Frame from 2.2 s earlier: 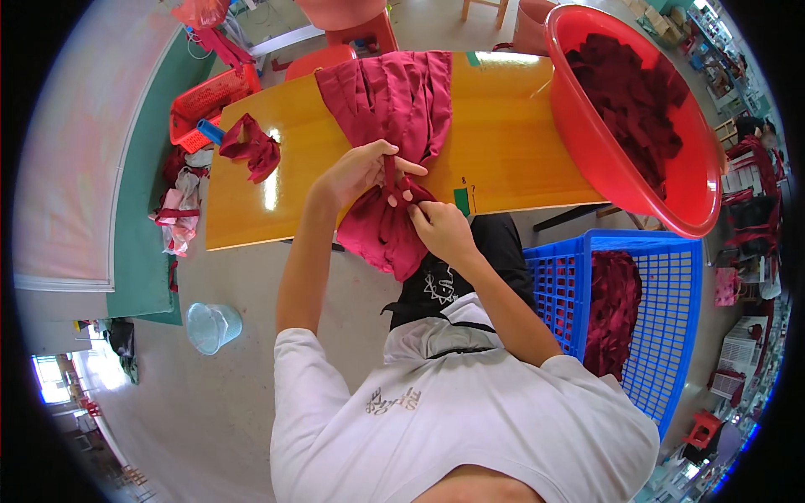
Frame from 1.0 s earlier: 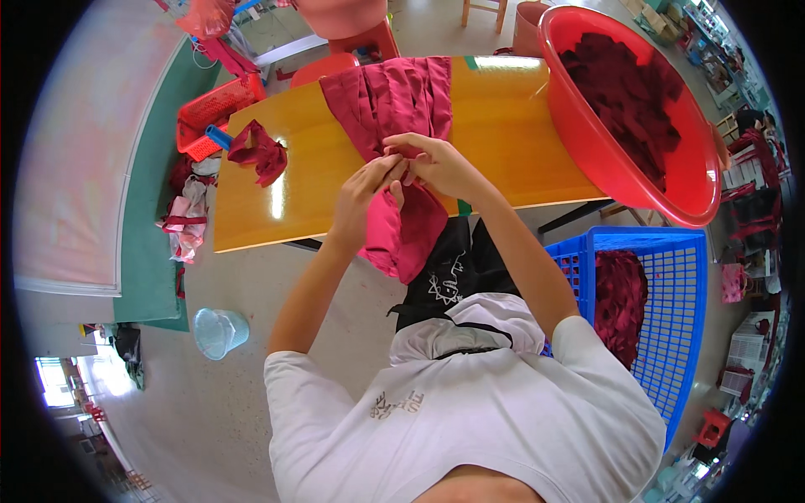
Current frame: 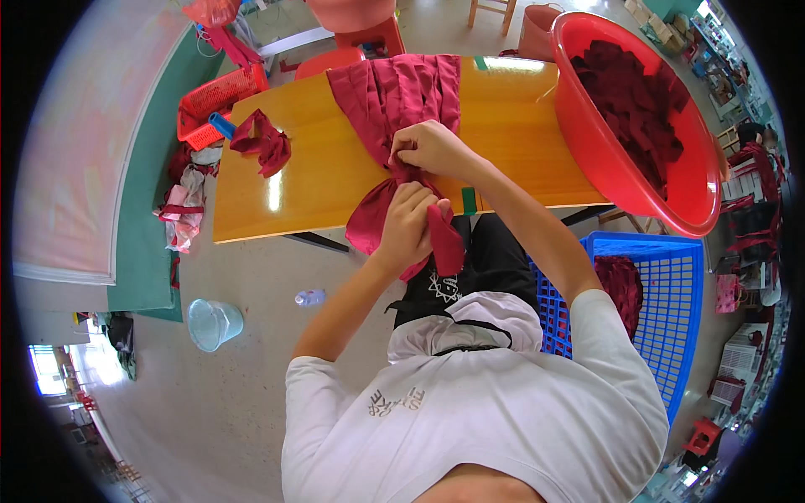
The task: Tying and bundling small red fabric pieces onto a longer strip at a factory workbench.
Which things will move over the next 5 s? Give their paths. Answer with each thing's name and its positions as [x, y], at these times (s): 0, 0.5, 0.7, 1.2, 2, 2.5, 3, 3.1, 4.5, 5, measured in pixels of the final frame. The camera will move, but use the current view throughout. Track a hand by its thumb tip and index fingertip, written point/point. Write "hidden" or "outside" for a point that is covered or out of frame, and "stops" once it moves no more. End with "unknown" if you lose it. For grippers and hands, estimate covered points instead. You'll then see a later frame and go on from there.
left hand: [444, 206]/[434, 211] [426, 206]/[425, 245] [432, 205]/[427, 245] [420, 192]/[430, 231] [429, 204]/[422, 248] [413, 208]/[411, 249] [415, 213]/[408, 251] [414, 211]/[409, 251] [399, 205]/[405, 246] [398, 205]/[405, 244]
right hand: [403, 155]/[398, 151] [404, 141]/[398, 139] [404, 139]/[398, 136] [405, 141]/[407, 133] [390, 137]/[393, 108] [392, 139]/[397, 113] [391, 138]/[398, 114] [392, 136]/[398, 112] [393, 122]/[405, 99] [400, 126]/[407, 118]

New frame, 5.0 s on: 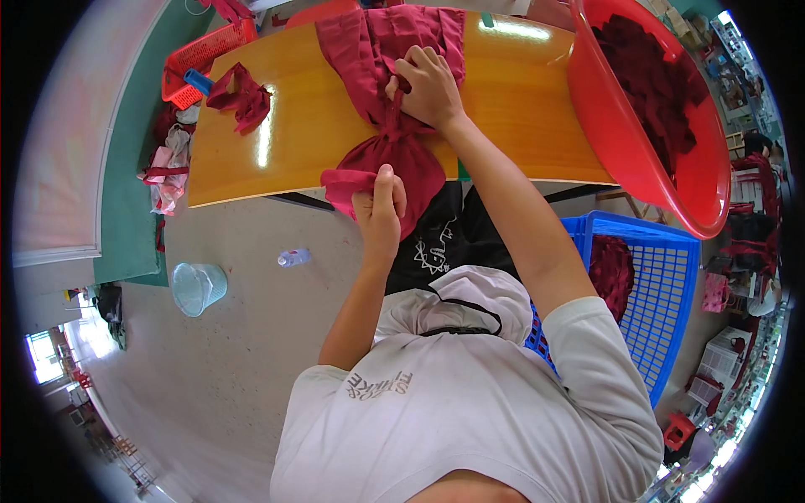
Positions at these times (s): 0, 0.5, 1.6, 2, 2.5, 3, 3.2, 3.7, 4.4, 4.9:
left hand: [384, 167]/[390, 211] [393, 172]/[392, 218] [255, 184]/[291, 157] [379, 115]/[379, 114] [386, 110]/[384, 114] [376, 109]/[379, 112] [385, 113]/[388, 110] [391, 112]/[392, 116] [382, 104]/[382, 107] [390, 111]/[385, 112]

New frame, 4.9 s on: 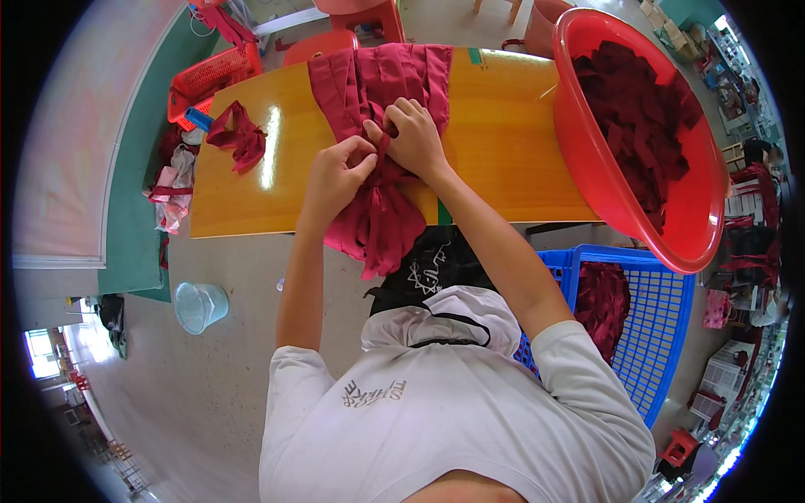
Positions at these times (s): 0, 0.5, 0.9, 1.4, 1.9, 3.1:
tied bundle of long dark red fabric strips: [381, 161] [379, 166] [385, 162] [401, 164] [427, 172] [582, 440]
left hand: [373, 158]/[370, 158] [350, 164]/[346, 176] [373, 177]/[359, 165] [390, 167]/[395, 165] [409, 177]/[419, 179] [327, 153]/[331, 154]
right hand: [368, 125]/[393, 127] [370, 124]/[394, 127] [406, 158]/[428, 142] [414, 166]/[448, 156] [426, 164]/[421, 143] outside

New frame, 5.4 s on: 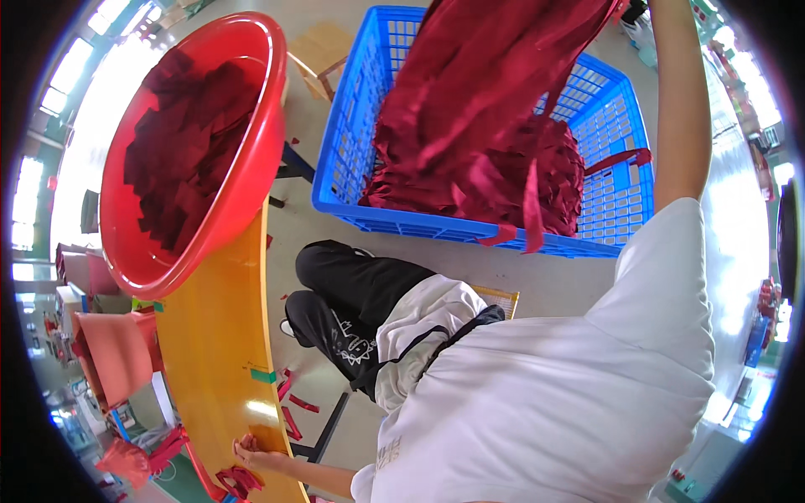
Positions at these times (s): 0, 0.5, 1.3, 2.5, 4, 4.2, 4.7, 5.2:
tied bundle of long dark red fabric strips: [497, 75] [586, 108] [434, 150] [468, 146] stops
large red plastic basin: [195, 157] [195, 157] [195, 157] [195, 157] [190, 153] [190, 151] [172, 138] [174, 136]
left hand: [233, 446]/[233, 437] [235, 448]/[237, 439] [237, 438]/[242, 432] [236, 429]/[243, 430] [146, 295]/[147, 302] [145, 251]/[145, 248] [164, 244]/[159, 242] [162, 241]/[157, 238]

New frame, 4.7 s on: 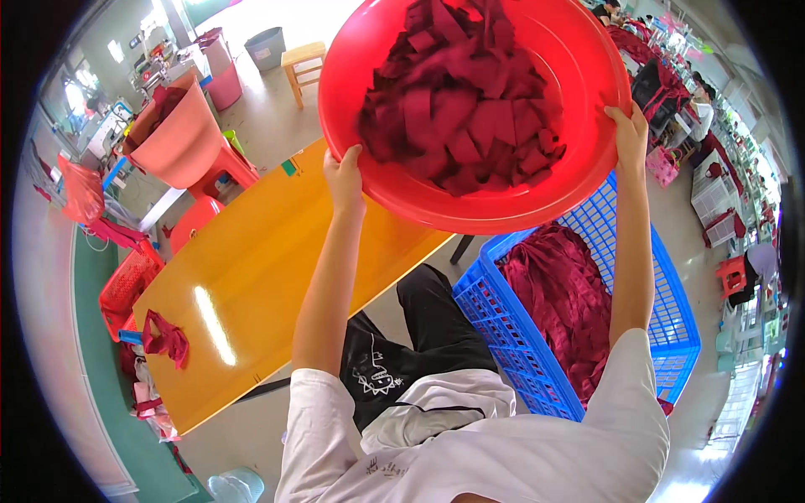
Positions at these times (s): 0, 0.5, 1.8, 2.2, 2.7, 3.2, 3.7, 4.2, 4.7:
large red plastic basin: [474, 103] [479, 105] [500, 77] [510, 85] [523, 83] [537, 88] [510, 88] [462, 104] [446, 91]
loose heap of dark red fabric pieces: [459, 103] [462, 104] [454, 102] [462, 105] [461, 101] [447, 100] [427, 100] [425, 119] [421, 117]
left hand: [357, 145]/[350, 137] [358, 141]/[354, 133] [502, 29]/[432, 5] [475, 120]/[474, 105] [456, 150]/[464, 87] [448, 127]/[453, 90] [432, 107]/[448, 56] [424, 133]/[428, 103] [450, 116]/[454, 101]
right hand: [610, 107]/[612, 93] [615, 113]/[617, 99] [604, 136]/[618, 124] [604, 143]/[615, 137] [589, 133]/[603, 126] [574, 143]/[597, 134] [555, 137]/[580, 124] [560, 138]/[584, 119] [561, 141]/[585, 122]

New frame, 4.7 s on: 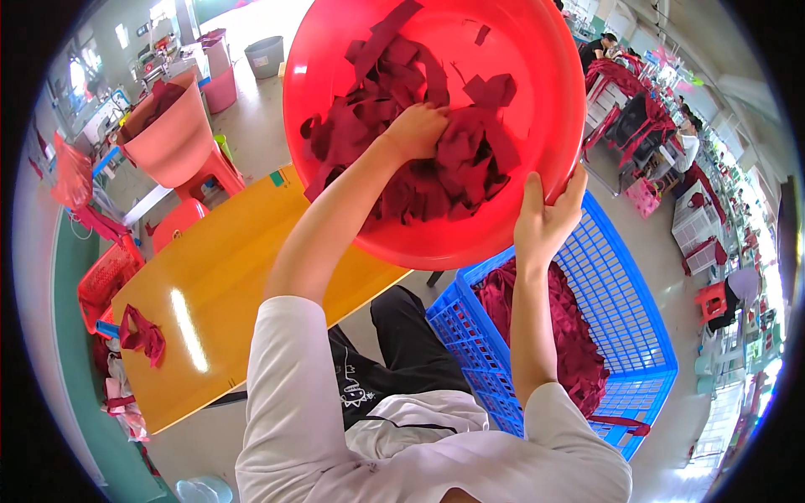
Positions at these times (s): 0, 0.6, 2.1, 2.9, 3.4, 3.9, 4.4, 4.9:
large red plastic basin: [434, 119] [397, 120] [401, 177] [549, 142] [519, 146] [576, 121] [534, 154] [537, 151]
loose heap of dark red fabric pieces: [409, 141] [315, 214] [284, 280] [284, 280] [282, 281] [283, 262] [289, 269] [295, 258]
left hand: [436, 142]/[442, 127] [259, 265]/[253, 250] [419, 340]/[415, 328] [386, 359]/[383, 350] [372, 230]/[353, 204] [386, 290]/[379, 261] [376, 302]/[368, 271] [378, 296]/[372, 266]
right hand: [540, 171]/[564, 153] [533, 146]/[570, 126] [505, 129]/[526, 89] [643, 158]/[679, 162] [695, 198]/[709, 189] [616, 157]/[624, 159] [575, 177]/[578, 183] [560, 186]/[568, 196]

